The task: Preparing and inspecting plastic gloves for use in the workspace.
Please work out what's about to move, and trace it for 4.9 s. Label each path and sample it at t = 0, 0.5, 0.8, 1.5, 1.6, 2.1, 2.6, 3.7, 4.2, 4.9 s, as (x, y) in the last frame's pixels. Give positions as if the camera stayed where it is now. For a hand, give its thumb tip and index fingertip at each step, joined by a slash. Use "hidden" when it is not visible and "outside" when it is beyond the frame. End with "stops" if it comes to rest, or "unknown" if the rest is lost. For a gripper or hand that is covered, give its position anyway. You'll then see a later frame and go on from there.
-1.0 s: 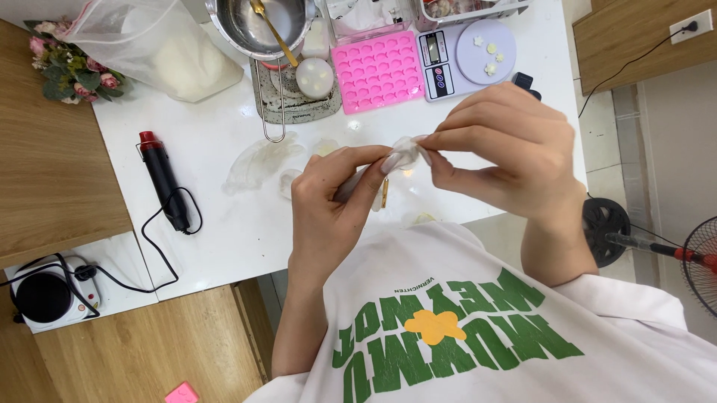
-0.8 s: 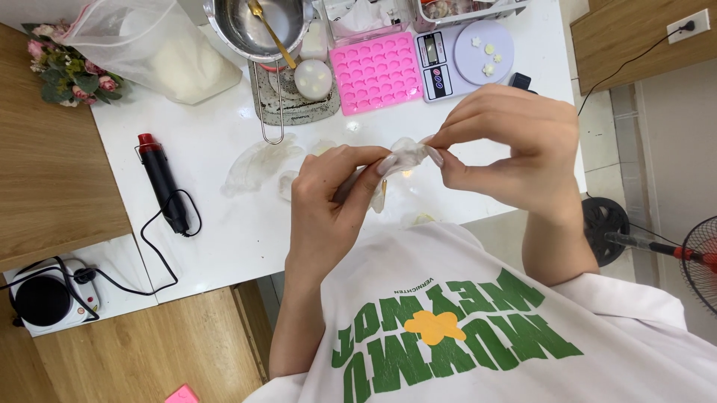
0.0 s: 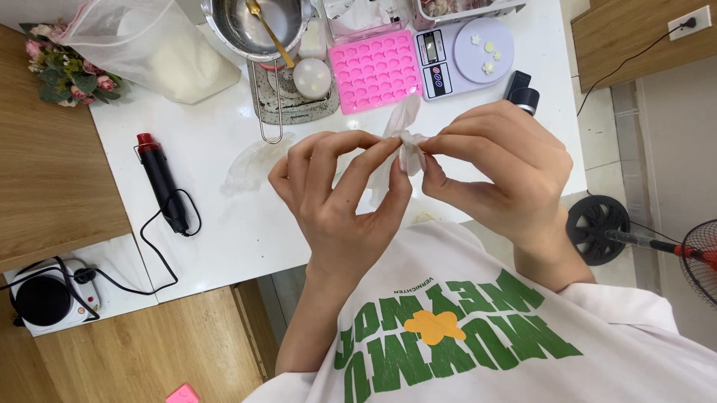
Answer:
translucent white plastic glove: (408, 148) (417, 158) (401, 181) (399, 168) (401, 171) (406, 140) (378, 161) (365, 168) (365, 156) (373, 156)
left hand: (400, 159)/(400, 141) (406, 170)/(405, 165) (367, 144)/(381, 150) (391, 148)/(388, 149) (395, 147)/(388, 147) (405, 146)/(397, 142) (371, 168)/(374, 155) (355, 155)/(362, 151) (347, 141)/(357, 128) (397, 183)/(329, 98)
right hand: (420, 157)/(426, 144) (441, 167)/(440, 150) (428, 149)/(432, 141) (415, 163)/(418, 152) (416, 160)/(419, 150) (419, 158)/(422, 151) (454, 143)/(467, 145) (430, 97)/(430, 69) (423, 80)/(425, 84) (376, 124)/(375, 108)

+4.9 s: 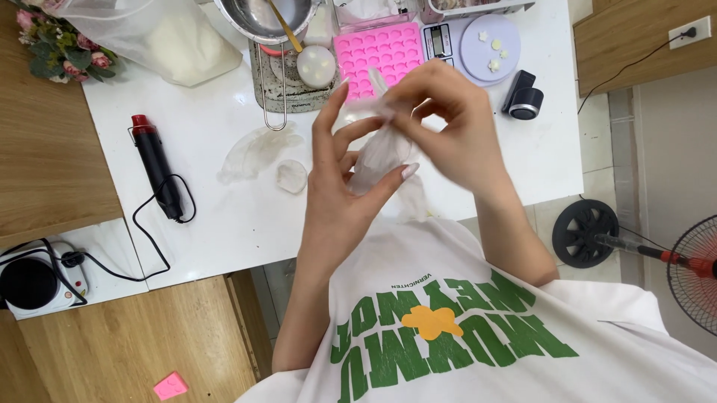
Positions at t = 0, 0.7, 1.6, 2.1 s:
translucent white plastic glove: (384, 151) (410, 137) (389, 175) (416, 168)
left hand: (407, 179)/(343, 89) (398, 168)/(389, 143) (382, 184)/(359, 126) (420, 214)/(390, 142)
right hand: (388, 118)/(389, 102) (471, 67)/(465, 57) (403, 188)/(413, 132) (436, 165)/(443, 170)

